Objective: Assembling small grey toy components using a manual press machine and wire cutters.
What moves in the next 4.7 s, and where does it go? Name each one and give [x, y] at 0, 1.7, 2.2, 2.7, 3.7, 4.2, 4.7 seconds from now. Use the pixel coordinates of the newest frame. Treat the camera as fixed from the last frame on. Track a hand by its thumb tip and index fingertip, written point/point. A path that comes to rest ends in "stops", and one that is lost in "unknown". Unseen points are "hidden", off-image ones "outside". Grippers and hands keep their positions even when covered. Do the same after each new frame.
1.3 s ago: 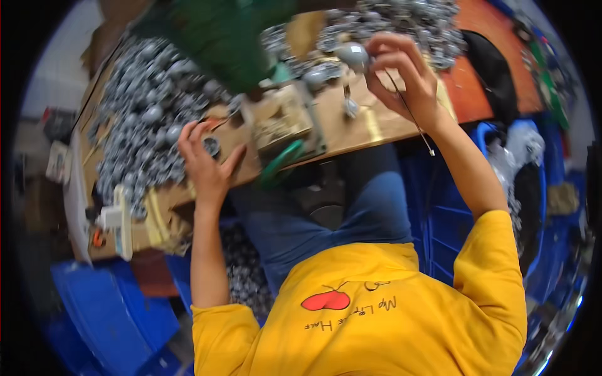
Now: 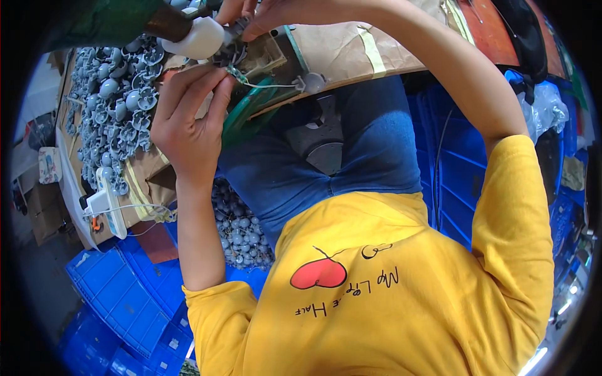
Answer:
grey toy body with wires: [237, 28] [239, 44] hidden hidden hidden hidden hidden
left hand: [226, 82]/[221, 71] [250, 64]/[244, 31] [260, 48]/outside [252, 57]/[219, 34] [191, 48]/[190, 24] [200, 43]/[184, 37] [186, 74]/[170, 88]
right hand: [253, 30]/[230, 18] [283, 104]/[281, 91] unknown

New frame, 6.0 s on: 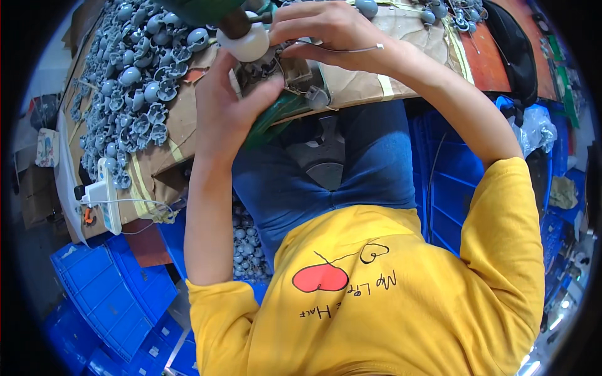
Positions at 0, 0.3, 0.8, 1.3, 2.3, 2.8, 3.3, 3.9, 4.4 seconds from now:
grey toy body with wires: [271, 39] [271, 49] [268, 55] [267, 58] [275, 55] [271, 60] [267, 65] hidden hidden
grey plastic half shell: hidden hidden hidden hidden hidden hidden hidden [163, 127] [246, 74]
left hand: [270, 68]/[259, 44] [271, 61]/[271, 41] [260, 54]/[269, 38] [268, 57]/[269, 41] [286, 69]/[282, 38] [285, 61]/outside [288, 62]/[263, 37] [173, 136]/[161, 127] [242, 80]/[232, 69]
right hand: [306, 45]/[276, 34] [341, 20]/[326, 5] [300, 87]/[305, 72] [308, 89]/[305, 75] unknown

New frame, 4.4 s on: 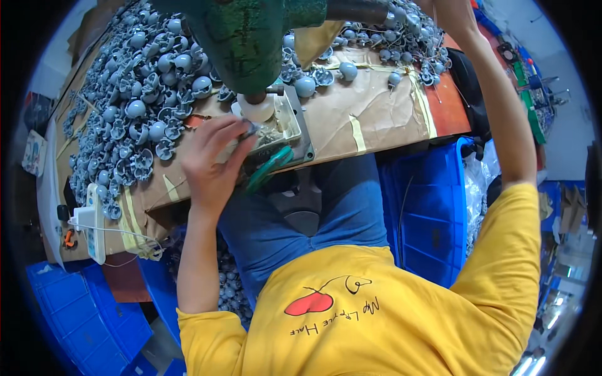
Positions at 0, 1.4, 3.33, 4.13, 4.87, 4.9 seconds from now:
tape-wrapped press lever: [316, 39] hidden [324, 40] [340, 39] hidden hidden
grey toy body with wires: hidden [261, 111] [225, 200] hidden hidden hidden
grey toy body with wires: hidden hidden hidden outside [259, 89] [258, 89]
grey plastic half shell: hidden hidden hidden [194, 138] [262, 117] [264, 115]
left hand: [242, 134]/[236, 124] [252, 123]/[247, 100] [244, 216]/[222, 183] [206, 142]/[196, 139] [256, 137]/[257, 127] [253, 135]/[254, 127]
right hand: outside [275, 111]/[255, 102] outside outside [278, 98]/[258, 77] [273, 97]/[254, 80]

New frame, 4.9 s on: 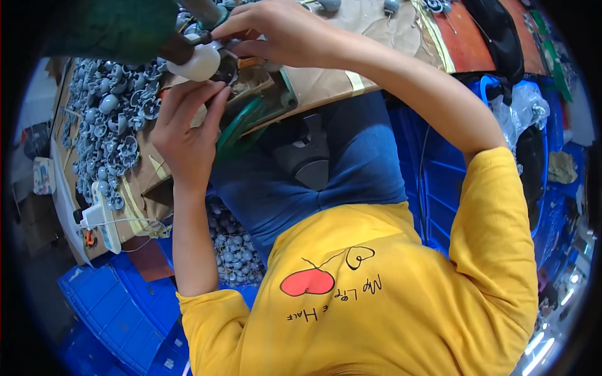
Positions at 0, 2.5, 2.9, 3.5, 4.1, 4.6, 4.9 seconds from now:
grey toy body with wires: [218, 45] [245, 71] [191, 204] hidden hidden hidden hidden
grey toy body with wires: hidden hidden hidden hidden outside [250, 33] [219, 54]
grey plastic half shell: hidden hidden hidden [173, 96] [218, 89] [225, 76] [220, 84]
left hand: [220, 96]/[216, 87] [251, 87]/[215, 54] [205, 208]/[183, 184] [185, 100]/[170, 98] [216, 101]/[205, 84] [225, 95]/[219, 87] [209, 99]/[203, 89]

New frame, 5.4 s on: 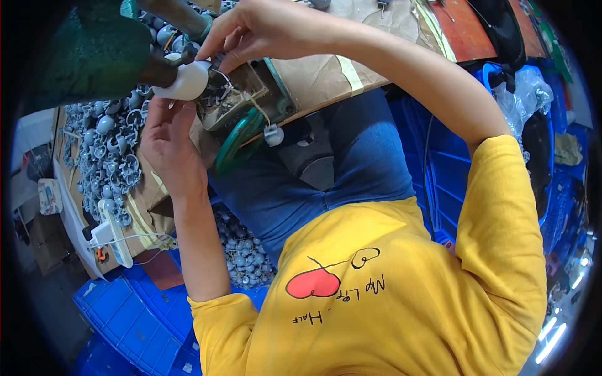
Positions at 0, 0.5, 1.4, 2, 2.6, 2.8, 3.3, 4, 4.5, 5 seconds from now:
grey toy body with wires: [209, 70] [211, 78] [213, 83] [218, 77] [215, 83] [209, 84] [206, 81] [208, 86] [210, 91] [226, 74]
grey plastic half shell: [215, 94] hidden hidden [212, 95] hidden hidden hidden [200, 110] [200, 109] [214, 95]
left hand: [186, 103]/[176, 79] [209, 86]/[201, 63] [202, 87]/[207, 66] [223, 100]/[210, 67] [223, 102]/[205, 66] [224, 99]/[197, 63] [219, 99]/[191, 71] [218, 99]/[199, 78] [216, 98]/[196, 75] [220, 112]/[189, 90]
right hand: [226, 64]/[207, 49] [238, 76]/[213, 69] [249, 109]/[251, 97] [247, 70]/[226, 61] [242, 81]/[212, 65] [239, 79]/[203, 66] [225, 81]/[190, 67] [235, 80]/[217, 64] [235, 91]/[210, 78] [260, 74]/[255, 59]

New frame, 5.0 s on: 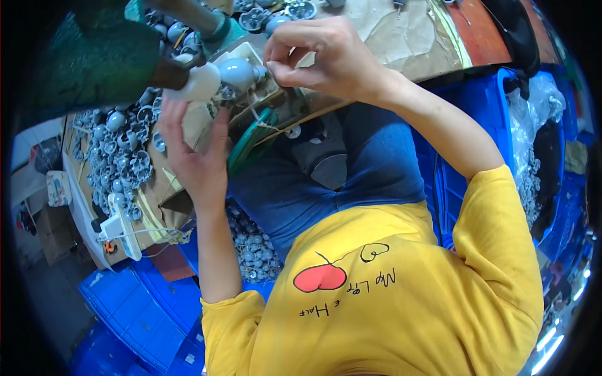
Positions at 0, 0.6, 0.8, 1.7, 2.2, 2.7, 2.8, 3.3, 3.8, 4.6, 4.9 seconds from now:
grey toy body with wires: [237, 75] [234, 71] [237, 69] [230, 83] [268, 90] [359, 87] [372, 98] [369, 117] [337, 139] [341, 260] [346, 266]
grey plastic half shell: [225, 96] hidden hidden hidden [265, 147] [319, 181] [307, 175] [199, 133] [226, 87] hidden hidden
left hand: [231, 112]/[199, 91] [241, 93]/[208, 74] [245, 95]/[215, 75] [237, 108]/[197, 79] [254, 145]/[227, 129] [318, 192]/[316, 186] [322, 185]/[321, 176] [216, 146]/[204, 142] [225, 128]/[209, 118] [343, 264]/[331, 253] [348, 269]/[336, 259]
right hand: [271, 76]/[266, 60] [257, 83]/[213, 58] [247, 86]/[204, 61] [252, 97]/[196, 88] [283, 121]/[269, 103] [362, 114]/[341, 63] [385, 122]/[358, 70] [395, 140]/[346, 94] [351, 150]/[318, 138] [348, 270]/[343, 254] [353, 273]/[346, 259]

